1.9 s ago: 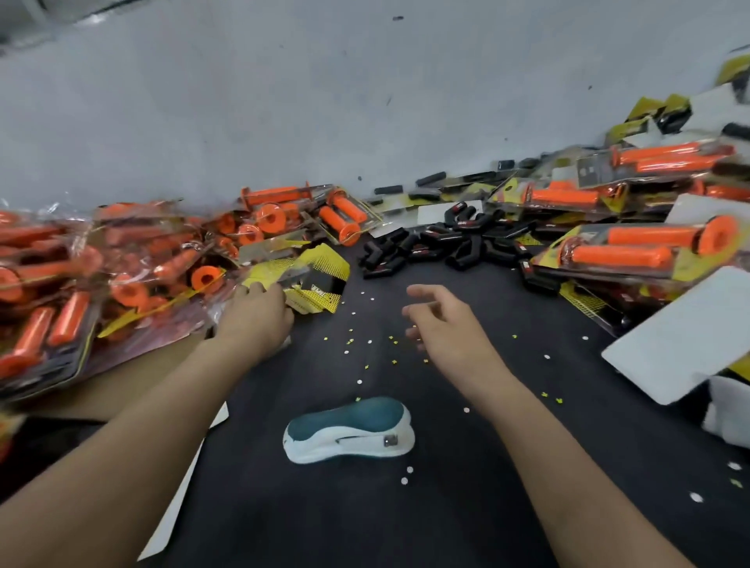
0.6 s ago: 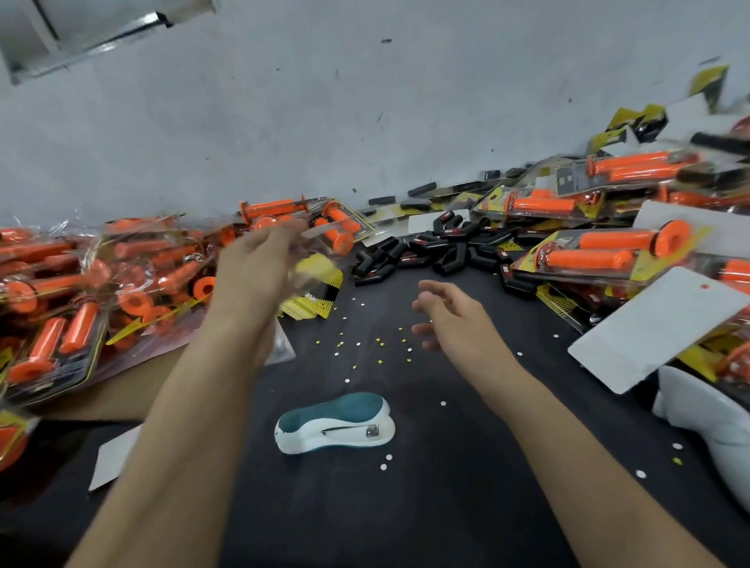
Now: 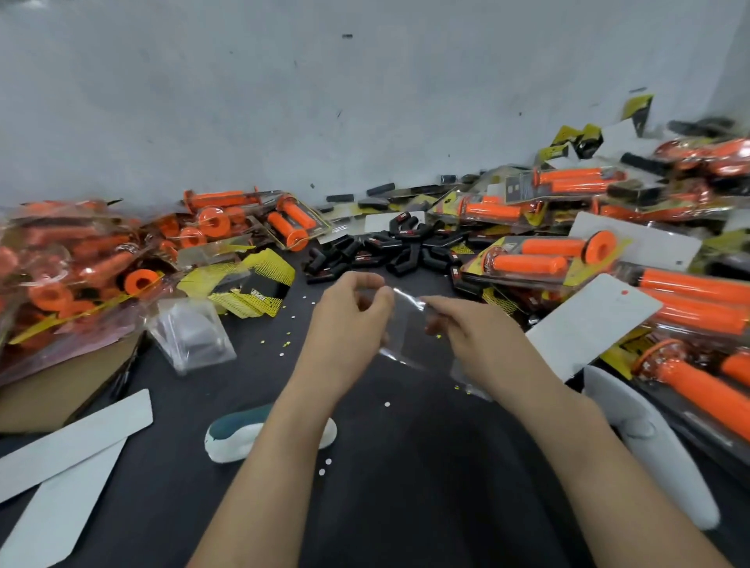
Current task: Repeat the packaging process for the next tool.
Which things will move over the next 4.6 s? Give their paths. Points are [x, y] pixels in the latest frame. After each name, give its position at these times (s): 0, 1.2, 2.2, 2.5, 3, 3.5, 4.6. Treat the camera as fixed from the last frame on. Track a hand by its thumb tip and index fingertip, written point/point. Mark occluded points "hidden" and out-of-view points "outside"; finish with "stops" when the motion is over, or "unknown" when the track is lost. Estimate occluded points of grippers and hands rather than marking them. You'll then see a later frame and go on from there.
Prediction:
clear plastic blister shell: [420, 337] [415, 388] [415, 388] [415, 388] [415, 388] [415, 388] [411, 369]
yellow printed card with white back: hidden [255, 276] [373, 293] [353, 312] [343, 325] [362, 322] [327, 356]
left hand: [386, 285]/[388, 280] [257, 305]/[263, 297] [324, 289]/[337, 305] [299, 327]/[316, 317] [290, 325]/[291, 302] [362, 346]/[364, 319] [319, 380]/[330, 373]
right hand: [444, 318]/[409, 298] [414, 321]/[404, 317] [431, 288]/[420, 280] [404, 307]/[394, 301] [392, 320]/[380, 314] [411, 303]/[400, 310] [424, 347]/[409, 337]

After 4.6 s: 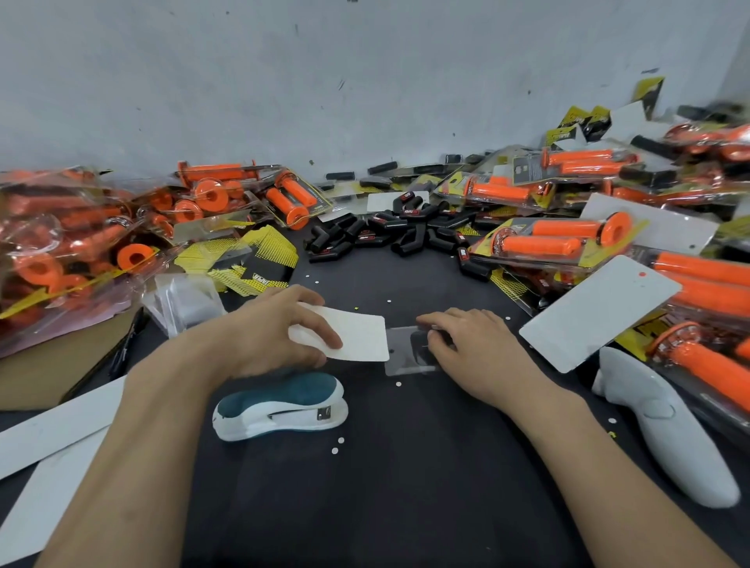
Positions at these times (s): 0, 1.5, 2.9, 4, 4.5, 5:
clear plastic blister shell: [422, 349] [429, 350] hidden [439, 325] [442, 325] [449, 320]
yellow printed card with white back: [337, 334] [372, 342] [417, 344] [359, 331] stops
black angled tool: hidden hidden hidden [341, 244] [337, 240] [403, 274]
left hand: [329, 358]/[341, 352] [361, 362]/[371, 337] [368, 336]/[363, 339] [349, 256]/[333, 251] [328, 208]/[324, 214] [368, 279]/[397, 271]
right hand: [435, 327]/[419, 317] [435, 322]/[419, 313] [458, 332]/[466, 292] [474, 293]/[476, 281] [481, 284]/[484, 271] [436, 262]/[422, 259]

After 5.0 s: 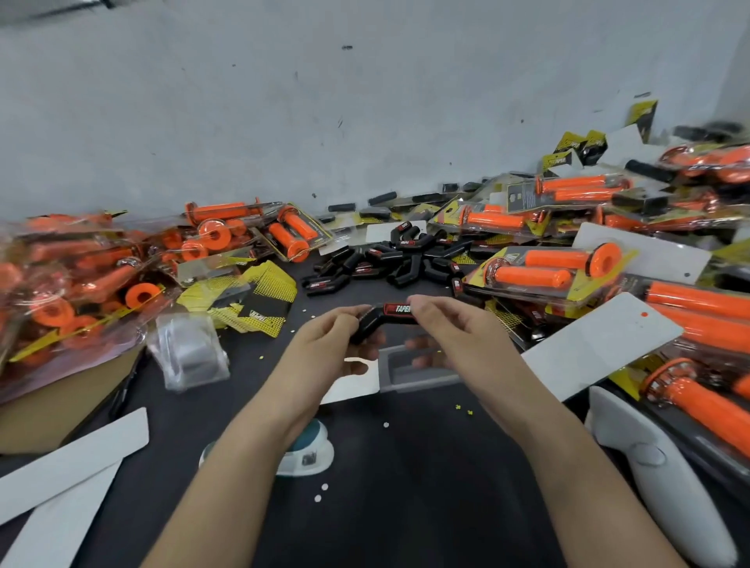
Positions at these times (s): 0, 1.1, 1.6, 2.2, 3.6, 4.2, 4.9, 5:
clear plastic blister shell: [420, 368] [420, 368] [442, 360] [426, 364] [395, 350] [379, 353] stops
yellow printed card with white back: [346, 383] [346, 383] [346, 383] [317, 372] [391, 351] [373, 355] stops
black angled tool: [384, 315] [420, 325] [440, 369] [425, 369] hidden hidden hidden hidden
left hand: [351, 320]/[380, 312] [405, 330]/[408, 321] [417, 358]/[423, 345] [294, 342]/[278, 360] [346, 338]/[348, 337] [335, 339]/[334, 339] [340, 335]/[345, 336] [342, 329]/[347, 331]
right hand: [415, 304]/[402, 301] [458, 294]/[447, 285] [471, 354]/[465, 335] [454, 359]/[470, 335] [457, 339]/[438, 323] [440, 343]/[440, 327] [458, 341]/[446, 325] [449, 344]/[442, 326]

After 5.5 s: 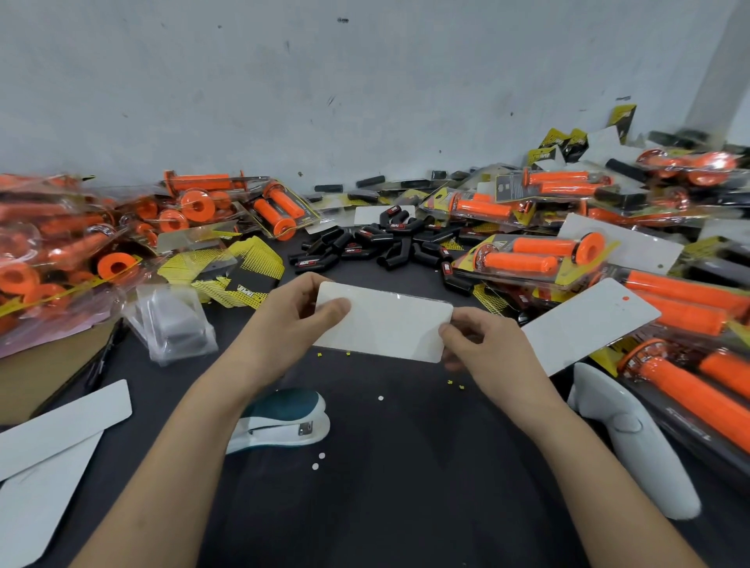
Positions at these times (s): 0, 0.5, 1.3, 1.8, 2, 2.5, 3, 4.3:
clear plastic blister shell: [382, 323] [408, 351] [365, 406] [365, 408] [367, 409] [374, 403] [376, 406] [358, 419]
yellow printed card with white back: [382, 322] [405, 362] [364, 429] [361, 434] [364, 435] [367, 424] [368, 427] [342, 434]
black angled tool: hidden [413, 351] [365, 404] [366, 406] [369, 406] [376, 400] [379, 402] [364, 413]
teal and white stapler: [277, 422] [277, 422] [278, 422] [259, 427] [261, 429] [258, 429] [259, 431] [271, 419]
left hand: [348, 298]/[346, 299] [341, 344]/[359, 325] [329, 315]/[337, 352] [336, 333]/[331, 362] [325, 347]/[324, 369] [325, 351]/[328, 361] [323, 352]/[333, 359] [307, 310]/[325, 330]
right hand: [444, 325]/[431, 326] [445, 344]/[439, 335] [399, 387]/[391, 373] [398, 389]/[390, 373] [397, 392]/[396, 367] [422, 404]/[412, 376] [420, 391]/[425, 358] [348, 455]/[344, 373]

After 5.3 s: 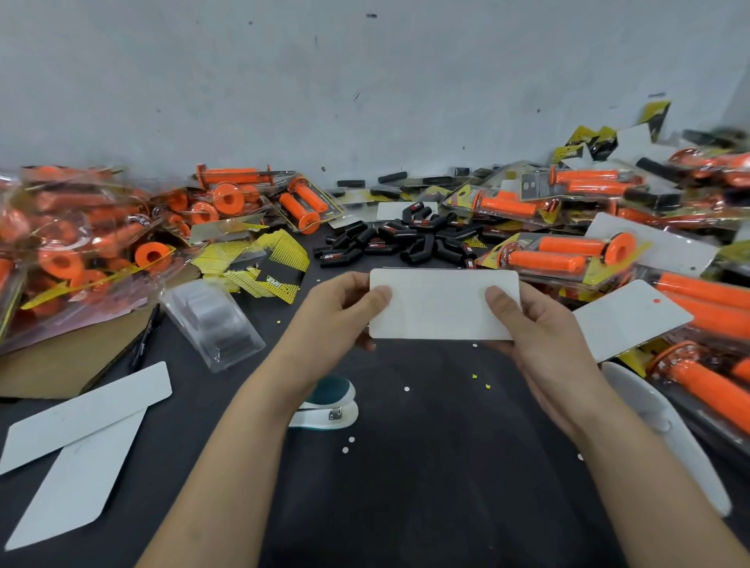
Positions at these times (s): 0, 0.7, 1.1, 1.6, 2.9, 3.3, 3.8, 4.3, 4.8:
yellow printed card with white back: [444, 305] [537, 294] outside outside hidden hidden hidden hidden hidden
clear plastic blister shell: hidden hidden hidden hidden [220, 320] [293, 250] [429, 291] [359, 308] [274, 330]
clear plastic blister shell: hidden hidden hidden hidden [219, 324] [287, 256] [414, 294] [345, 308] [248, 274]
left hand: [384, 286]/[395, 291] [469, 287]/[470, 299] [698, 223]/[693, 232] [611, 195]/[619, 196] [265, 332]/[237, 290] [293, 201]/[316, 228] [357, 252]/[401, 270] [354, 322]/[362, 329] [233, 280]/[243, 260]
right hand: [492, 290]/[472, 284] [609, 261]/[570, 271] outside [606, 234]/[585, 236] [350, 301]/[341, 287] [383, 275]/[376, 264] [481, 286]/[478, 270] [394, 294]/[395, 284] [317, 310]/[325, 298]

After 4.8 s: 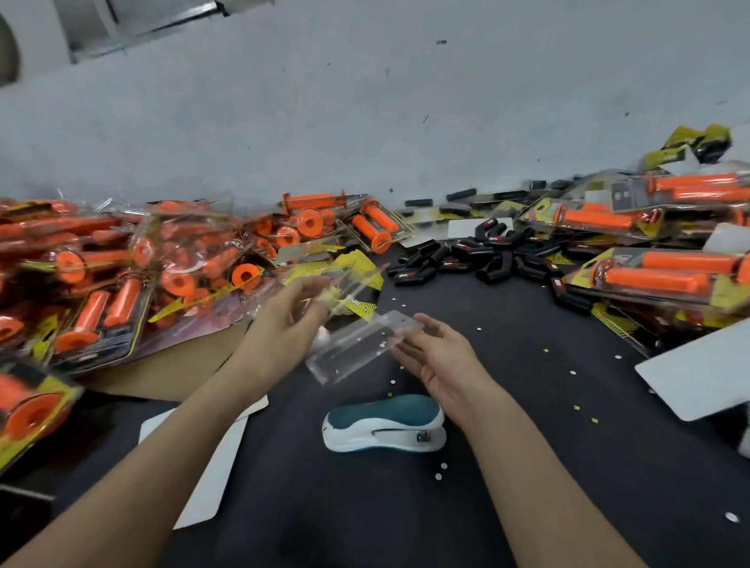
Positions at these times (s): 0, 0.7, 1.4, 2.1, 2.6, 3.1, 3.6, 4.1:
clear plastic blister shell: [363, 348] [495, 334] [587, 404] stops
clear plastic blister shell: [334, 293] [356, 369] stops
black angled tool: hidden hidden [555, 273] [566, 319] [601, 343] [591, 385] [590, 411] [573, 411]
left hand: [327, 300]/[336, 281] [422, 282]/[428, 263] [560, 313]/[568, 287] [552, 331]/[552, 308] [579, 329]/[577, 330] [572, 383]/[565, 366] [568, 402]/[554, 384] [548, 338]/[538, 341]
right hand: [400, 329]/[407, 317] [532, 326]/[492, 302] [595, 315]/[572, 305] [588, 314]/[573, 306] [637, 303]/[646, 364] [642, 321]/[613, 325] [613, 341]/[590, 341] [632, 298]/[606, 288]

